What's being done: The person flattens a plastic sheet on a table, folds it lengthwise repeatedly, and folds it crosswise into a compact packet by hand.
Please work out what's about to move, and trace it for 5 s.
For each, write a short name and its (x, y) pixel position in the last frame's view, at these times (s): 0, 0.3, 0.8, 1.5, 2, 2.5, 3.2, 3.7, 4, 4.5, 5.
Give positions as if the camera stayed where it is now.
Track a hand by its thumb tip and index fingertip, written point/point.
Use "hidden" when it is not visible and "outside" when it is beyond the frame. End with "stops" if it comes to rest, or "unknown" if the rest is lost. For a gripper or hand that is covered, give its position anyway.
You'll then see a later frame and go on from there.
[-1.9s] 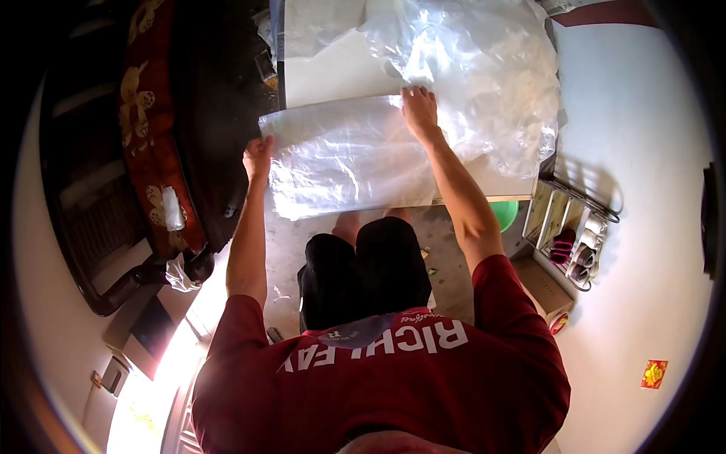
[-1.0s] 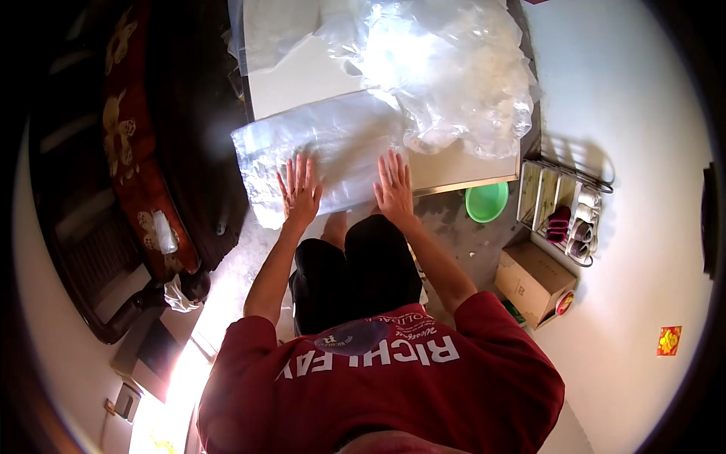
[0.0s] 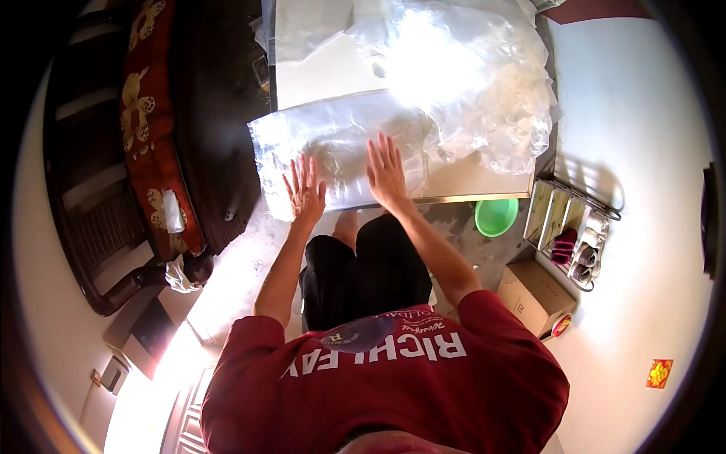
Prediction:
clear plastic sheet: (338, 150) (338, 151) (337, 157) (337, 157) (340, 158) (342, 157) (348, 157) (368, 161) stops
clear plastic sheet: hidden hidden hidden hidden hidden hidden hidden hidden hidden (491, 88) (469, 103)
left hand: (325, 183)/(316, 159) (298, 186)/(282, 170) (266, 182)/(274, 189) (277, 187)/(275, 194) (277, 191)/(276, 194) (274, 183)/(271, 194) (310, 191)/(305, 177) (415, 158)/(412, 149) (470, 89)/(459, 81) (471, 71)/(469, 70) (443, 129)/(447, 134)
right hand: (369, 165)/(372, 140) (367, 180)/(371, 155) (372, 180)/(370, 156) (390, 184)/(403, 162) (410, 179)/(425, 178) (417, 176)/(423, 188) (401, 193)/(400, 179) (452, 173)/(451, 171) (479, 148)/(473, 147) (482, 139)/(472, 141) (505, 122)/(465, 115)

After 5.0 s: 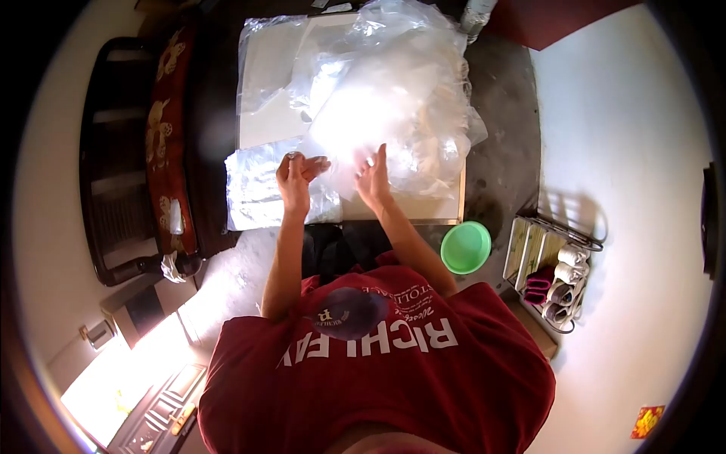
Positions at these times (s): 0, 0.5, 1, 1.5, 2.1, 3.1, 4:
clear plastic sheet: (340, 134) (288, 179) (265, 175) (273, 184) (273, 183) (283, 182) (273, 182)
left hand: (297, 156)/(306, 159) (238, 188)/(245, 187) (262, 213)/(281, 219) (251, 202)/(258, 200) (231, 209)/(238, 208) (247, 219)/(249, 218) (250, 212)/(242, 200)
right hand: (386, 145)/(364, 146) (340, 158)/(337, 160) (286, 196)/(283, 193) (291, 210)/(289, 208) (304, 215)/(301, 216) (331, 216)/(329, 219) (313, 207)/(319, 195)

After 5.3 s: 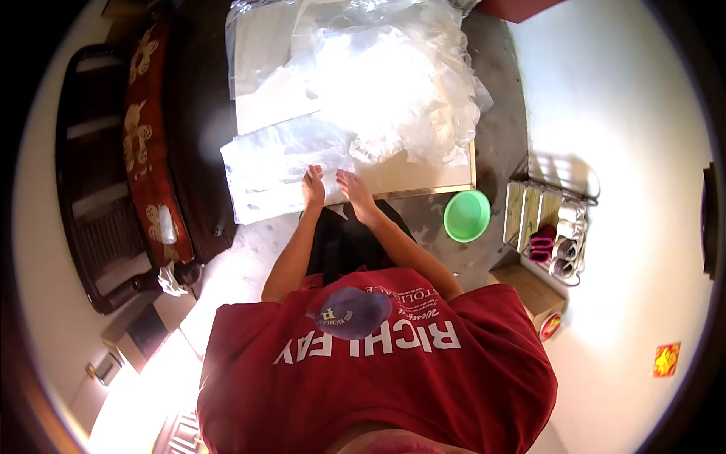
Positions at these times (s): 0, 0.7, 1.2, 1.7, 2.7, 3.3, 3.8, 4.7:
clear plastic sheet: (288, 166) (288, 166) (291, 168) (289, 168) (290, 175) (285, 179) (285, 161) (281, 151)
left hand: (315, 167)/(322, 168) (305, 196)/(307, 196) (301, 206)/(306, 209) (303, 207)/(309, 211) (248, 221)/(252, 223) (233, 220)/(236, 223) (221, 188)/(225, 190) (221, 198)/(223, 201)
right hand: (343, 173)/(334, 173) (355, 181)/(358, 176) (356, 189)/(363, 184) (348, 188)/(353, 185) (357, 194)/(360, 198) (358, 197)/(360, 199) (346, 147)/(353, 152) (348, 167)/(349, 169)

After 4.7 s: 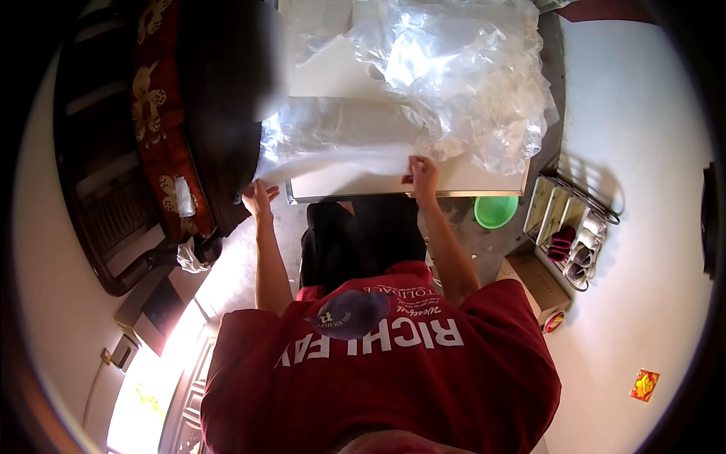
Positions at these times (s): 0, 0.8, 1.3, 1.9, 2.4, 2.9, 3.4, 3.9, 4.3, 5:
clear plastic sheet: (340, 136) (338, 162) (338, 160) (340, 144) (339, 138) (334, 136) (333, 140) (325, 135) (332, 137) (336, 142)
left hand: (259, 180)/(260, 182) (261, 202)/(263, 201) (256, 201)/(262, 203) (252, 164)/(259, 164) (258, 139)/(266, 140) (263, 152)/(270, 154) (266, 158)/(273, 162) (262, 150)/(271, 150) (320, 150)/(319, 119) (289, 131)/(289, 123)
right hand: (410, 158)/(409, 159) (417, 176)/(412, 180) (429, 166)/(417, 178) (426, 136)/(413, 147) (420, 120)/(408, 126) (354, 116)/(357, 112) (281, 135)/(286, 135) (339, 134)/(345, 129) (335, 138)/(344, 134) (374, 133)/(382, 129)

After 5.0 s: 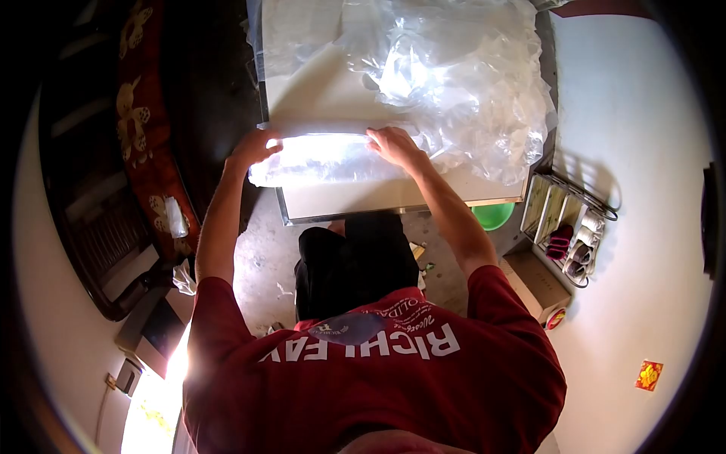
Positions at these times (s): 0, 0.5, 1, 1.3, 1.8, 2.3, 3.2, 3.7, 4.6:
clear plastic sheet: (330, 158) (330, 148) (331, 143) (337, 140) (335, 138) (335, 139) (305, 158) (299, 159) (300, 168)
left hand: (279, 148)/(279, 139) (271, 134)/(266, 130) (303, 143)/(300, 123) (325, 152)/(322, 128) (294, 143)/(287, 122) (342, 182)/(340, 156) (334, 194)/(333, 191) (317, 195)/(314, 193) (294, 182)/(297, 191)
right hand: (369, 147)/(377, 141) (383, 133)/(387, 127) (388, 133)/(390, 131) (391, 139)/(393, 121) (379, 155)/(384, 139) (402, 165)/(403, 169) (322, 176)/(330, 171) (270, 189)/(274, 172) (327, 185)/(333, 188)

